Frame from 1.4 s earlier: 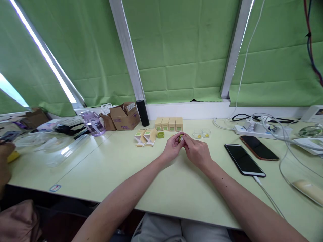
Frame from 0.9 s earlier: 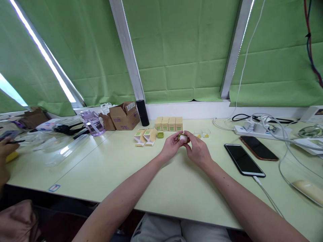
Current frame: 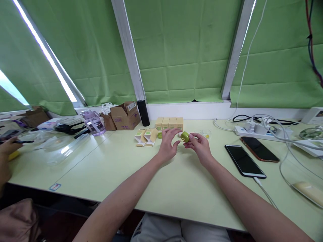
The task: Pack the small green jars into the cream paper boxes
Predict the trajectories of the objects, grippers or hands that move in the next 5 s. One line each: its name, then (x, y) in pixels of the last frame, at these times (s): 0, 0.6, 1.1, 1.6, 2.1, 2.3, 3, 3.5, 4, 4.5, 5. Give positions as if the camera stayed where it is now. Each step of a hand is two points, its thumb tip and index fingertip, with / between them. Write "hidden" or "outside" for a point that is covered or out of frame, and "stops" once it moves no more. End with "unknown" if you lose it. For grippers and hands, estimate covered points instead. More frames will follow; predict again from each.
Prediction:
green jar lid: (185, 137) (184, 140) (181, 137) (177, 134) (174, 131) (174, 130) (172, 131) (172, 131) (175, 131) (179, 135) (180, 136)
clear jar base with yellow label: (198, 135) (198, 135) (198, 135) (198, 135) (180, 148) (180, 149) (189, 140) (188, 139) (185, 141) stops
left hand: (179, 141)/(182, 132) (182, 143)/(185, 134) (182, 139)/(179, 133) (179, 135)/(177, 134) (176, 132)/(173, 132) (175, 132)/(173, 132) (173, 130)/(172, 132) (174, 131)/(174, 133) (176, 132)/(176, 135) (178, 134)/(178, 136) (181, 136)/(180, 136)
right hand: (188, 134)/(189, 136) (189, 134)/(186, 141) (193, 139)/(192, 139) (203, 139)/(200, 137) (186, 151)/(182, 150) (184, 153)/(182, 143) (194, 137)/(190, 139) (191, 137)/(191, 137) (189, 140)/(189, 137) (195, 136)/(189, 136) (192, 137)/(189, 136)

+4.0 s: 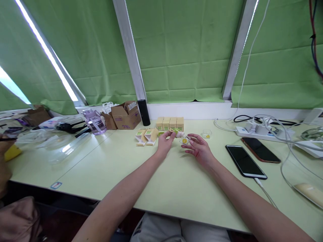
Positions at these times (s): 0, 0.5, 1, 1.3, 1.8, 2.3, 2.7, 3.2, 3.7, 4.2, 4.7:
green jar lid: (175, 131) (179, 135) (180, 136) (181, 136) (182, 137) (183, 138) (183, 139) (184, 138) (185, 138) (186, 137) (191, 134)
clear jar base with yellow label: (186, 141) (185, 140) (184, 140) (184, 140) (184, 142) (184, 143) (183, 144) (184, 143) (185, 142) (186, 141) (192, 138)
left hand: (177, 132)/(176, 134) (179, 134)/(178, 135) (181, 135)/(180, 136) (183, 137)/(181, 137) (183, 137)/(182, 137) (183, 139)/(182, 138) (184, 140)/(183, 138) (184, 138)/(182, 136) (185, 142)/(183, 136) (185, 141)/(183, 134) (178, 138)/(180, 136)
right hand: (189, 140)/(189, 137) (195, 136)/(189, 136) (193, 137)/(189, 136) (188, 141)/(189, 137) (186, 141)/(189, 137) (184, 143)/(188, 137) (182, 146)/(185, 137) (184, 143)/(187, 136) (184, 142)/(187, 136) (187, 140)/(188, 135) (196, 136)/(192, 135)

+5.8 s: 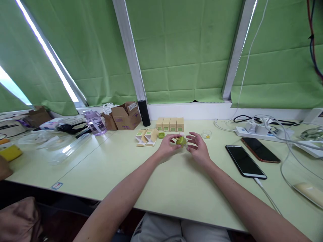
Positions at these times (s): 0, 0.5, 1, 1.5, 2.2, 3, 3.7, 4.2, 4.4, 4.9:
clear jar base with yellow label: (181, 144) (179, 150) stops
cream paper box: (151, 137) (151, 137) (151, 137) (153, 133) (163, 124) (189, 132) (184, 144) (181, 140) (181, 140) (176, 136)
left hand: (181, 146)/(182, 137) (180, 150)/(180, 144) (154, 134)/(149, 128) (154, 136)/(149, 134) (165, 130)/(163, 124) (180, 142)/(178, 131) (174, 142)/(178, 136) (174, 141)/(176, 139) (176, 142)/(177, 139) (180, 141)/(175, 131)
right hand: (187, 147)/(190, 134) (192, 145)/(194, 135) (193, 143)/(195, 135) (192, 143)/(194, 135) (187, 141)/(189, 135) (188, 140)/(192, 136) (193, 145)/(193, 130) stops

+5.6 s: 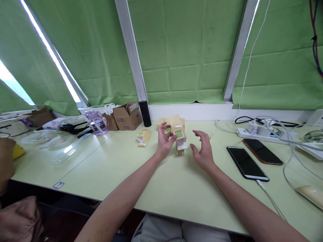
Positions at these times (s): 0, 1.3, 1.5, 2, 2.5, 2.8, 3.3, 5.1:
cream paper box: (178, 132) (185, 137) (185, 137) (184, 138) (184, 138) (185, 139) (188, 138) (184, 132)
left hand: (176, 135)/(167, 124) (182, 145)/(180, 132) (183, 145)/(181, 132) (182, 142)/(181, 132) (182, 142)/(181, 133) (183, 143)/(182, 133) (189, 155)/(185, 129) unknown

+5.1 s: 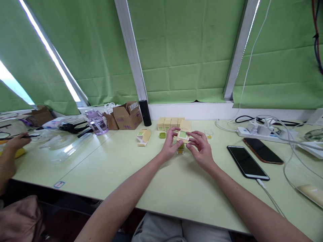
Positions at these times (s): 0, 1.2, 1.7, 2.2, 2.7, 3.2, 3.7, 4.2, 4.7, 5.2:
green jar lid: (181, 147) (181, 147) (181, 147) (181, 147) (181, 147) (181, 147) (181, 145) (192, 143) stops
clear jar base with yellow label: (180, 151) (180, 151) (180, 151) (180, 151) (180, 151) (180, 151) (181, 150) (191, 147) stops
cream paper box: (184, 132) (185, 131) (185, 131) (184, 129) (181, 127) (176, 127) (173, 130) (182, 144) stops
right hand: (187, 143)/(187, 134) (188, 142)/(188, 134) (189, 141)/(188, 135) (188, 142)/(186, 133) (185, 149)/(182, 134) (184, 150)/(180, 137) (185, 149)/(182, 141) (194, 147)/(192, 140) stops

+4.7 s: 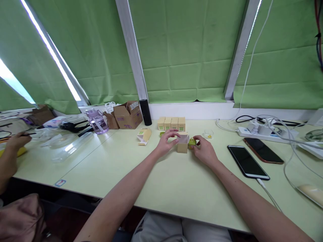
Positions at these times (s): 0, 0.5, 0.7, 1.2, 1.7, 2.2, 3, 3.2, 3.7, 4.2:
green jar lid: (192, 142) (193, 142) (193, 142) (193, 142) (199, 129) (191, 134) (187, 141) (187, 143) (185, 145) (186, 146)
clear jar base with yellow label: (191, 147) (192, 147) (192, 147) (192, 147) (195, 131) (188, 137) (186, 145) (186, 147) hidden hidden
cream paper box: (183, 144) (183, 145) (183, 145) (184, 145) (185, 149) (186, 150) stops
left hand: (179, 139)/(179, 138) (179, 137)/(180, 134) (176, 141)/(179, 133) (174, 145)/(179, 134) (175, 146)/(182, 136) stops
right hand: (194, 146)/(193, 140) (194, 146)/(193, 140) (194, 146)/(193, 140) (195, 146)/(193, 141) (198, 136)/(202, 127) (192, 140)/(194, 130) (191, 146)/(188, 140) (191, 148)/(188, 142) (190, 143)/(187, 145) (189, 143)/(187, 146)

